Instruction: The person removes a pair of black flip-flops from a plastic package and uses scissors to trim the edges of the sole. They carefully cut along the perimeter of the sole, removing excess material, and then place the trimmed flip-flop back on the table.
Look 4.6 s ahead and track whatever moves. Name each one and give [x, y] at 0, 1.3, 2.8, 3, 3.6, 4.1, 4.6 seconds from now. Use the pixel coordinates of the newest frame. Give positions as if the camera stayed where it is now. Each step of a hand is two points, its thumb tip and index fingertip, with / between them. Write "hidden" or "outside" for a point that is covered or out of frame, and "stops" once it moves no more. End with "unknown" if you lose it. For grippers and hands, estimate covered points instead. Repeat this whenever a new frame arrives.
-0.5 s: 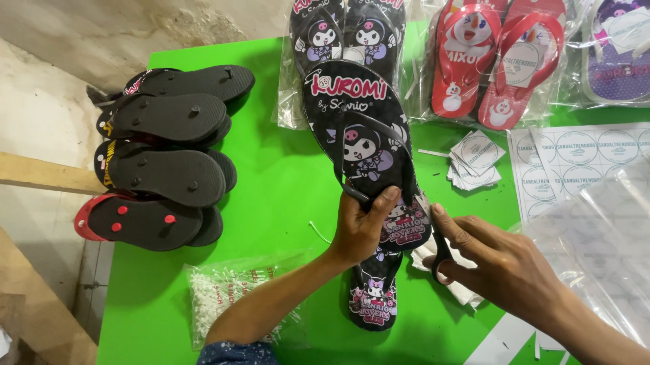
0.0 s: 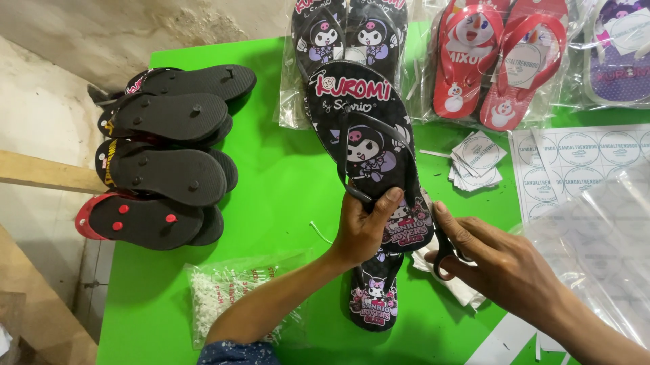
black Kuromi flip-flop: [370, 156] [421, 211] [412, 229] [414, 230] [416, 232] stops
black-handled scissors: [440, 241] [451, 245] [408, 267] [405, 270] [403, 273] [400, 274] [397, 275]
left hand: [397, 193]/[399, 191] [398, 230]/[403, 223] [399, 232]/[385, 238] [401, 233]/[380, 237] [402, 234]/[385, 239] [405, 233]/[391, 238] [406, 232]/[395, 239]
right hand: [439, 261]/[433, 209] [499, 250]/[453, 246] [454, 272]/[405, 250] [446, 276]/[402, 253] [445, 281]/[400, 259] [441, 281]/[394, 260] [436, 284]/[392, 263]

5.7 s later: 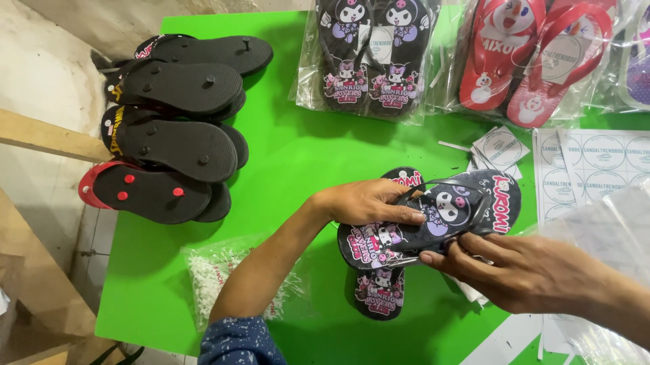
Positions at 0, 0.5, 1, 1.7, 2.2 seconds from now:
black Kuromi flip-flop: [432, 218] [437, 158] [440, 161] [447, 179] [444, 175]
black-handled scissors: [428, 261] [460, 270] [511, 243] [560, 209] [548, 214]
left hand: [418, 218]/[409, 223] [418, 179]/[427, 149] [417, 183]/[431, 150] [414, 201]/[427, 172] [413, 210]/[428, 169]
right hand: [476, 266]/[431, 245] [480, 288]/[459, 262] [530, 269]/[514, 245] [546, 239]/[567, 198] [541, 242]/[557, 199]

